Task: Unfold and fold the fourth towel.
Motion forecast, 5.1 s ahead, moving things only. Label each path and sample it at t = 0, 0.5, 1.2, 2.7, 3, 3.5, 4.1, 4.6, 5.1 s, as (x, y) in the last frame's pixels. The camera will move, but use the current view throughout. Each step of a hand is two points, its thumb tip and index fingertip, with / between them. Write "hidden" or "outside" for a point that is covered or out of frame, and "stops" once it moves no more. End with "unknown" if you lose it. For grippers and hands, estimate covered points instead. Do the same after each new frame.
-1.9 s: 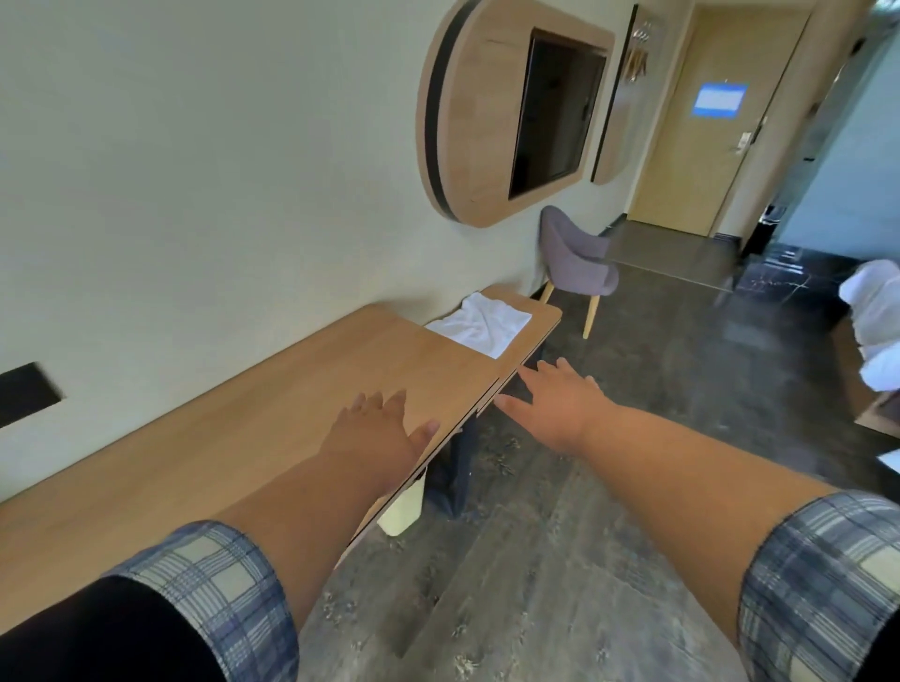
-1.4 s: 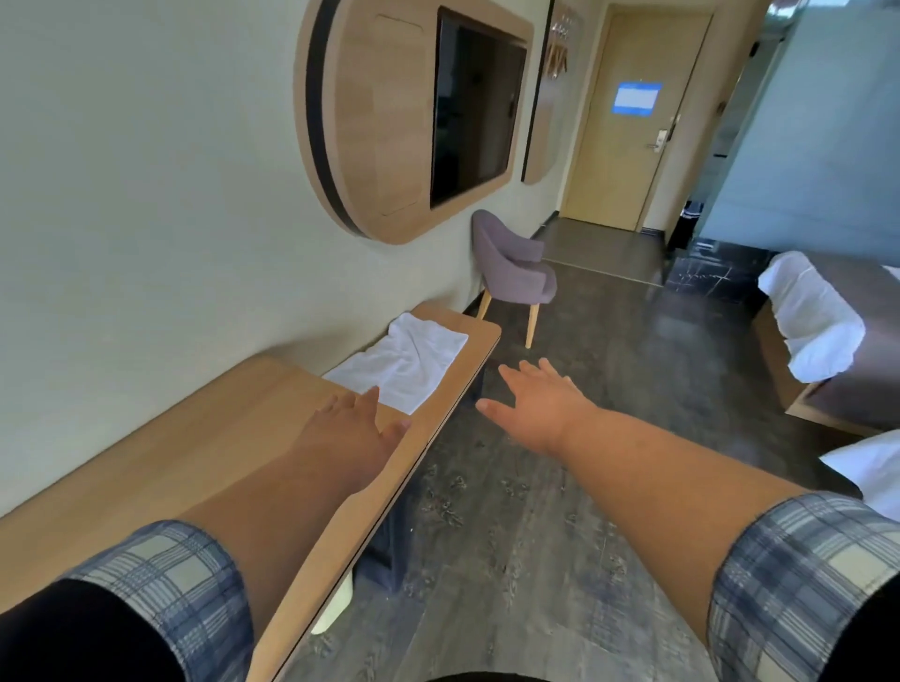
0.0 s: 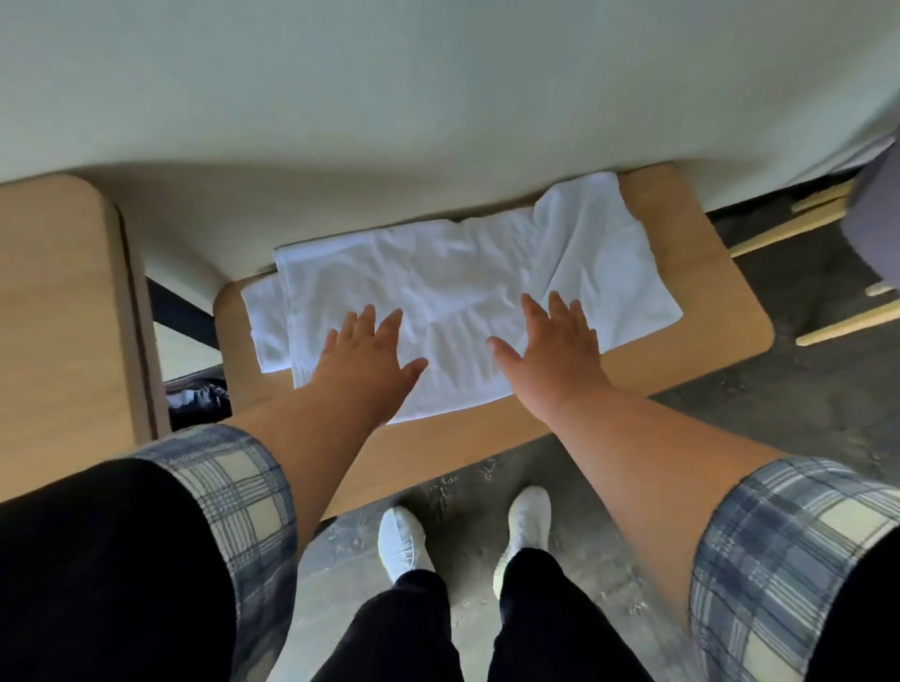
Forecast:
white towel: (464, 298) (464, 298) (441, 285) (530, 262) hidden hidden hidden hidden hidden
left hand: (421, 354)/(391, 300) (418, 290)/(404, 262) (425, 252)/(412, 248) (527, 239)/(450, 238) outside unknown
right hand: (492, 335)/(528, 291) (441, 282)/(469, 257) (442, 282)/(475, 257) (517, 230)/(555, 198) (446, 159)/outside unknown

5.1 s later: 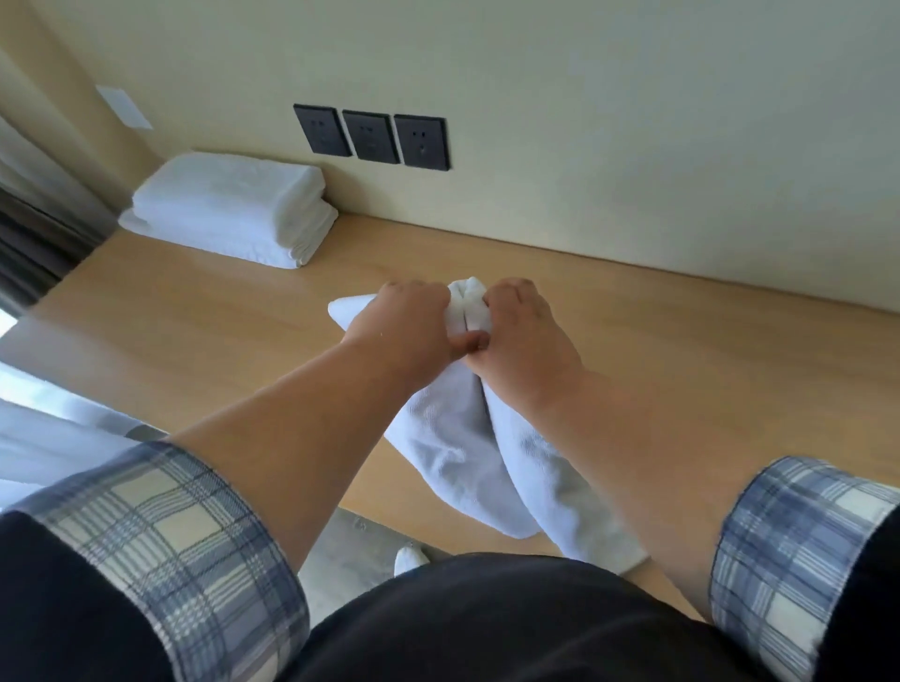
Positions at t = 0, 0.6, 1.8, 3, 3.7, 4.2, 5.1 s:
white towel: (478, 429) (468, 405) (595, 418) (671, 379) (678, 393) (667, 394) (585, 395)
left hand: (486, 332)/(439, 325) (439, 354)/(461, 305) (673, 294)/(672, 285) (845, 387)/(755, 387) (793, 395)/(801, 401) (825, 455)/(821, 431) (479, 410)/(482, 385)
right hand: (468, 334)/(488, 302) (450, 413)/(498, 364) (672, 357)/(673, 369) (813, 403)/(798, 421) (817, 474)/(800, 476) (852, 519)/(852, 524) (530, 428)/(533, 409)

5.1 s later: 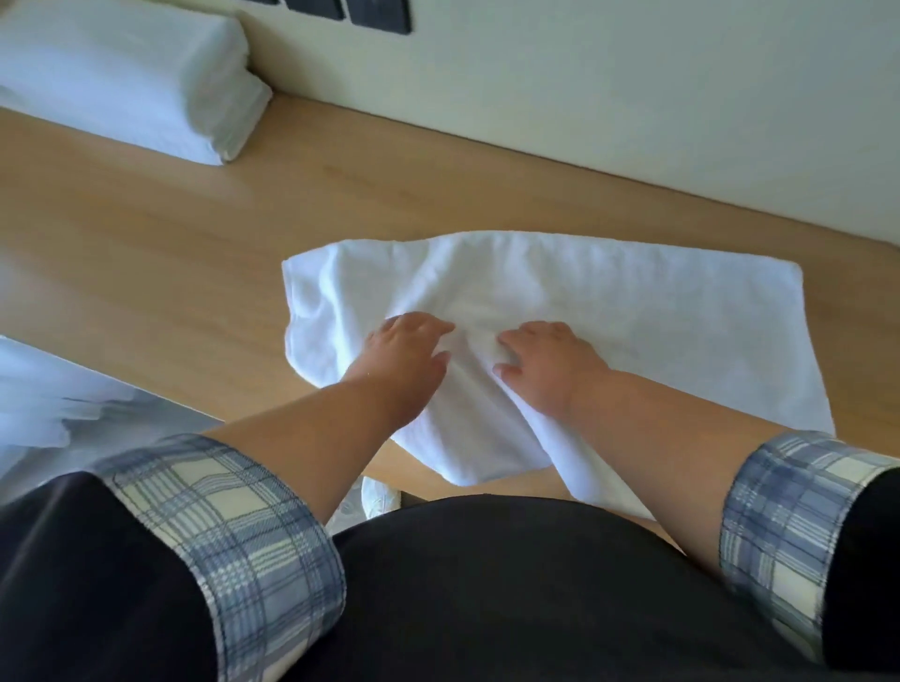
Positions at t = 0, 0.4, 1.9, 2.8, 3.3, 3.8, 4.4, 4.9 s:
white towel: (562, 330) (475, 309) (460, 282) (448, 296) (507, 318) (472, 305) (448, 294) (446, 297)
left hand: (443, 346)/(448, 316) (316, 281)/(292, 296) (271, 287)/(279, 293) (237, 292)/(234, 319) (314, 344)/(326, 325) (262, 318)/(254, 323) (253, 293)/(249, 299) (262, 250)/(273, 217)
right hand: (499, 365)/(503, 343) (339, 269)/(342, 250) (307, 306)/(334, 268) (315, 319)/(310, 307) (474, 288)/(465, 304) (321, 317)/(340, 282) (301, 349)/(331, 290) (295, 370)/(331, 293)

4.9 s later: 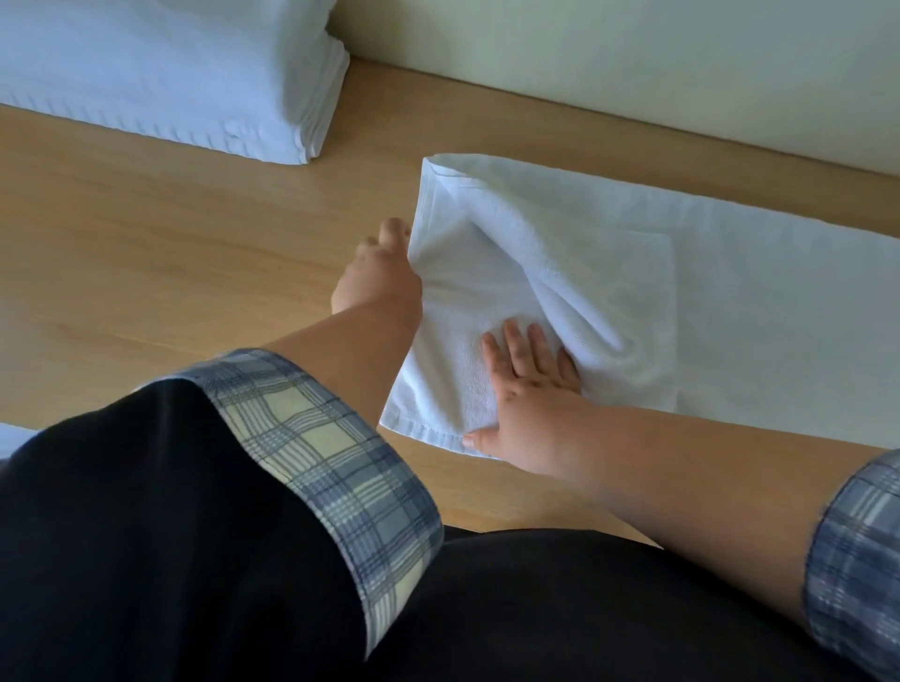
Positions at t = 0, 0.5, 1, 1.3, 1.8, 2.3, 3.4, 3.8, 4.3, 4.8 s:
white towel: (675, 330) (682, 331) (771, 398) (786, 377) (731, 342) (686, 339) (671, 339) stops
left hand: (390, 280)/(398, 235) (455, 400)/(457, 340) (422, 470)/(489, 406) (466, 475)/(492, 410) (481, 296)/(474, 292) (450, 195)/(453, 212) (438, 302)/(385, 225) (401, 388)/(393, 318) (514, 340)/(521, 284) (488, 227)/(465, 173)
right hand: (463, 432)/(490, 329) (480, 453)/(488, 342) (557, 566)/(526, 495) (682, 381)/(676, 356) (626, 294)/(610, 290) (435, 418)/(392, 397) (441, 381)/(451, 308) (458, 409)/(465, 342) (540, 359)/(542, 313) (532, 368)/(544, 317)

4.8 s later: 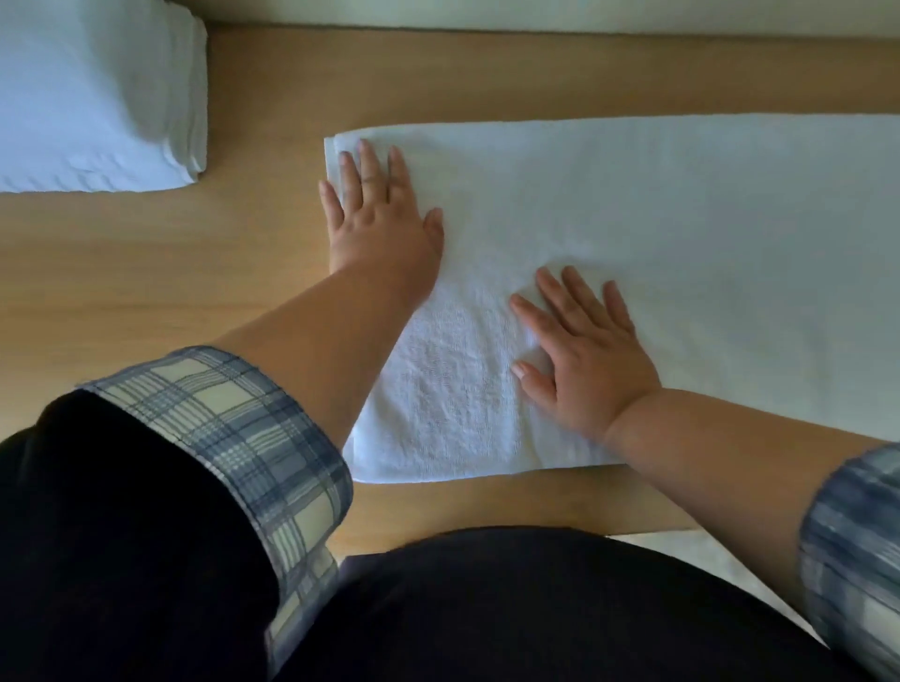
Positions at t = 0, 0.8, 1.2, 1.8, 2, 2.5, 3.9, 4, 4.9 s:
white towel: (675, 288) (675, 288) (675, 288) (786, 268) (788, 258) (812, 270) (839, 271) (833, 267) (699, 261)
left hand: (432, 210)/(389, 149) (782, 312)/(758, 245) outside outside outside outside outside outside outside
right hand: (519, 361)/(519, 299) (786, 317)/(795, 259) outside outside outside outside outside outside outside

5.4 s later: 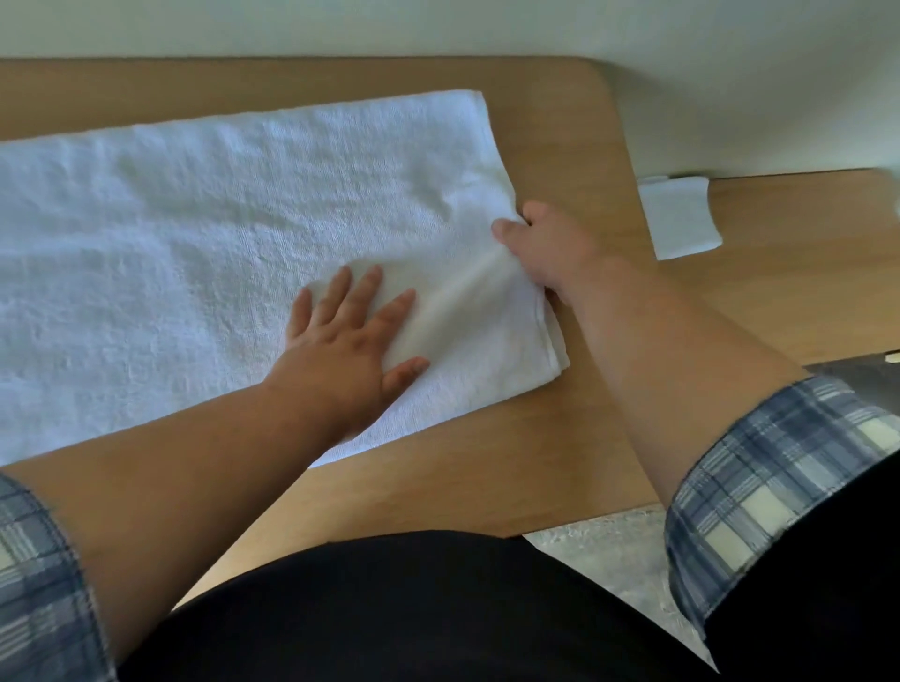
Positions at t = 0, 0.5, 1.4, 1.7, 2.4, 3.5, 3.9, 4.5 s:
white towel: (211, 288) (203, 284) (270, 306) (270, 306) (152, 281) outside outside outside
left hand: (423, 353)/(407, 283) (415, 351)/(400, 280) (444, 152)/(456, 109) (363, 320)/(377, 258) (445, 436)/(460, 337) (33, 511)/outside outside outside
right hand: (489, 221)/(496, 228) (525, 260)/(540, 249) (403, 320)/(433, 278) (399, 321)/(430, 270) (499, 308)/(520, 310) (29, 15)/(68, 38) outside outside

